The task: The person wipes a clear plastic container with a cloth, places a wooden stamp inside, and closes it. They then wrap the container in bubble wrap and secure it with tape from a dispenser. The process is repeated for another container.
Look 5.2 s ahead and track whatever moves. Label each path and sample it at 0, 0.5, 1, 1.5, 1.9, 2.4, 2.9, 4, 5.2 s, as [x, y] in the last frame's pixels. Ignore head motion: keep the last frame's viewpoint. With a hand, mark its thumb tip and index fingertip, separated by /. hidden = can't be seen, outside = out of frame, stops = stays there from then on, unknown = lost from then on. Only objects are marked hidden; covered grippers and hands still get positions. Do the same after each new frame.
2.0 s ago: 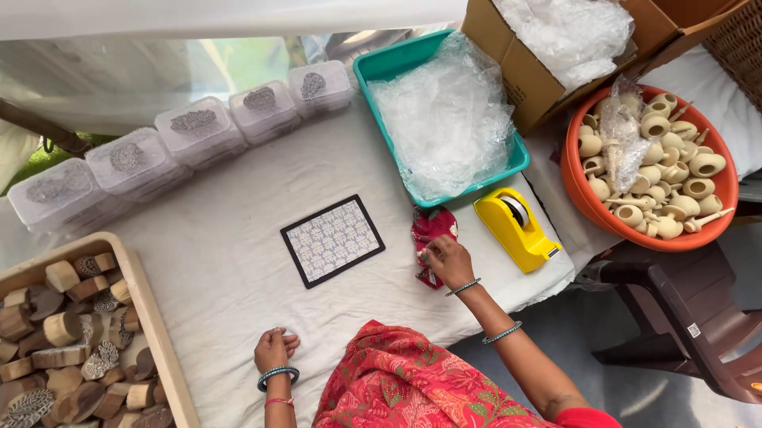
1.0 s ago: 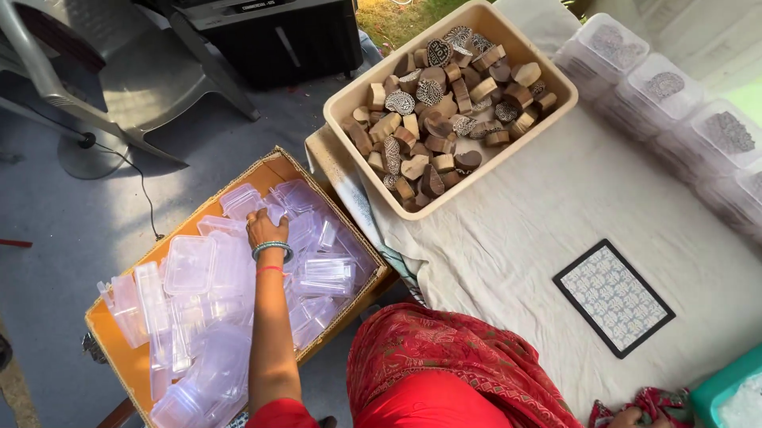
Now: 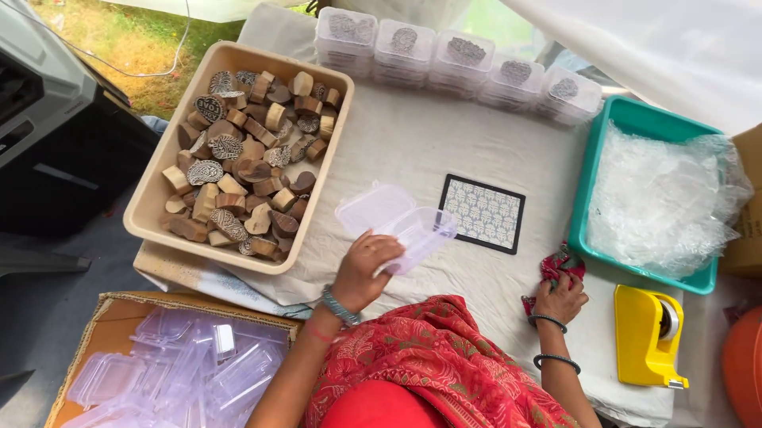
red and green patterned cloth: [555, 270] [504, 245] [425, 245] [467, 216] [503, 223] [549, 255] [560, 212] [542, 192] [516, 222]
clear plastic container with hinged lid: [395, 226] [414, 238] [412, 231] [464, 175] [492, 193] [515, 216] [515, 250] [503, 204] [509, 192]
left hand: [396, 267]/[401, 252] [395, 266]/[393, 253] [403, 236]/[405, 245] [444, 170]/[466, 184] [474, 172]/[491, 191] [506, 206]/[512, 199] [510, 249]/[516, 234] [495, 200]/[511, 194] [483, 182]/[499, 177]
right hand: [548, 281]/[559, 271] [501, 269]/[506, 252] [416, 270]/[420, 254] [459, 232]/[462, 222] [490, 242]/[488, 233] [566, 253]/[553, 241] [550, 226]/[554, 214] [518, 221]/[528, 202] [501, 233]/[511, 228]

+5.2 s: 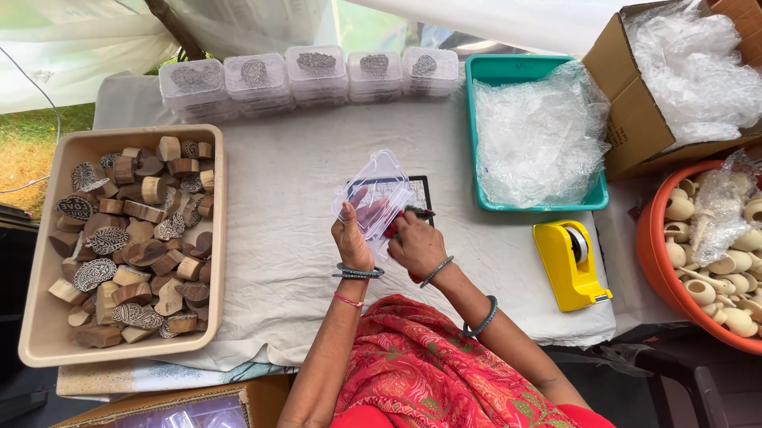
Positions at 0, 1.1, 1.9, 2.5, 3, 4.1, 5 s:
red and green patterned cloth: [405, 221] [434, 199] [417, 257] [406, 221] [412, 217] [481, 183] [395, 207]
clear plastic container with hinged lid: [376, 202] [375, 208] [396, 235] [361, 202] [378, 207] [402, 228] [398, 244]
left hand: [343, 204]/[366, 189] [339, 202]/[352, 194] [393, 224]/[381, 198] [356, 210]/[356, 199] [381, 221]/[383, 206] [386, 226]/[380, 202] [391, 227]/[352, 200]
right hand: [394, 236]/[403, 227] [434, 206]/[434, 183] [416, 215]/[398, 214] [407, 242]/[405, 218] [417, 232]/[420, 203] [486, 177]/[487, 176] [403, 217]/[407, 210]

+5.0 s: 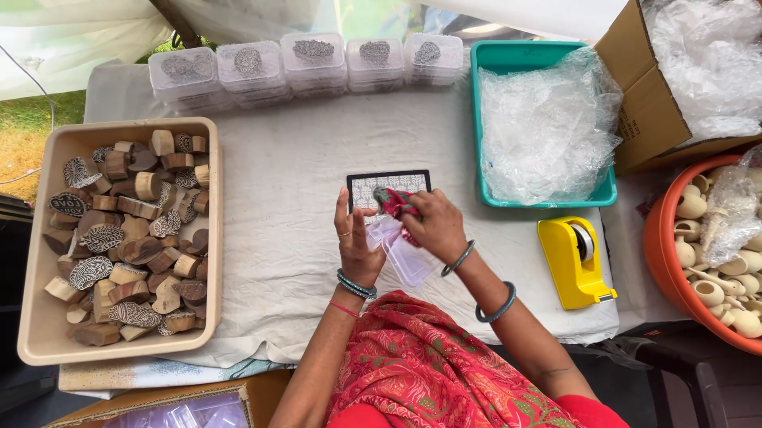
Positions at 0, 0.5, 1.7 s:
red and green patterned cloth: [396, 206] [395, 208] [417, 196]
clear plastic container with hinged lid: [400, 247] [397, 248] [375, 194]
left hand: [392, 227]/[352, 204] [390, 224]/[373, 212] [380, 212]/[381, 199]
right hand: [405, 216]/[409, 208] [388, 230]/[384, 212] [414, 234]/[404, 222]

